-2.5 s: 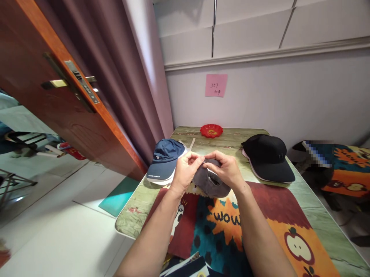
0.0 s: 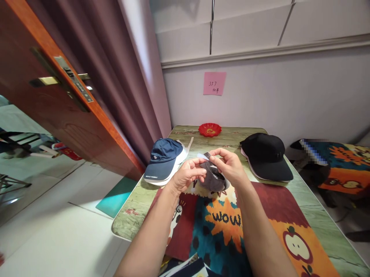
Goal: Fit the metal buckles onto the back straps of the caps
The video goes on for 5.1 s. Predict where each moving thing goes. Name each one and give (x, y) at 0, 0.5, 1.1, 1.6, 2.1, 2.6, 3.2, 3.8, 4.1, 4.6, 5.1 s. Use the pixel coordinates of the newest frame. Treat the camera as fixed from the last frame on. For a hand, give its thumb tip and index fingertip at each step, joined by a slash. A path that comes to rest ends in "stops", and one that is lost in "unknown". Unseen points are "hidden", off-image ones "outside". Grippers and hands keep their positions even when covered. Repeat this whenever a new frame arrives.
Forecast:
gray baseball cap: (213, 176) (210, 178) (211, 178) (211, 179) (212, 179) (211, 179) (208, 181) stops
left hand: (208, 172)/(210, 163) (211, 165)/(207, 164) (211, 165)/(206, 164) (211, 164)/(207, 163) (212, 166)/(207, 165) (208, 163)/(205, 166) (206, 163)/(204, 168) (203, 160)/(200, 167) (205, 163)/(203, 169) (199, 160)/(195, 162) (203, 161)/(199, 163)
right hand: (210, 157)/(211, 158) (213, 156)/(215, 160) (211, 161)/(215, 162) (210, 159)/(213, 162) (210, 163)/(213, 164) (210, 162)/(210, 165) (204, 170)/(205, 163) (204, 166)/(205, 161) (204, 166)/(204, 163) (207, 166)/(207, 162) (201, 167)/(200, 164)

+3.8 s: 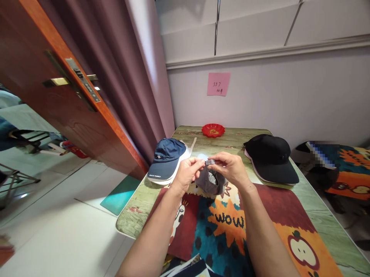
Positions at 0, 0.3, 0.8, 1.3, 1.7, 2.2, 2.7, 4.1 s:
right hand: (207, 166)/(208, 161) (207, 166)/(207, 163) (210, 166)/(211, 162) (204, 167)/(203, 164) (206, 169)/(204, 165) (208, 169)/(209, 164) (213, 161)/(214, 166) (213, 158)/(215, 163)

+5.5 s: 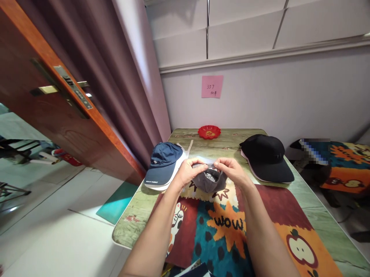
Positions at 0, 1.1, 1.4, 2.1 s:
gray baseball cap: (209, 179) (205, 172) (205, 167) (234, 157)
left hand: (208, 166)/(206, 168) (192, 155)/(205, 164) (188, 142)/(199, 141) (200, 175)/(202, 181)
right hand: (213, 163)/(218, 172) (208, 137)/(213, 147) (215, 143)/(211, 152) (247, 151)/(245, 147)

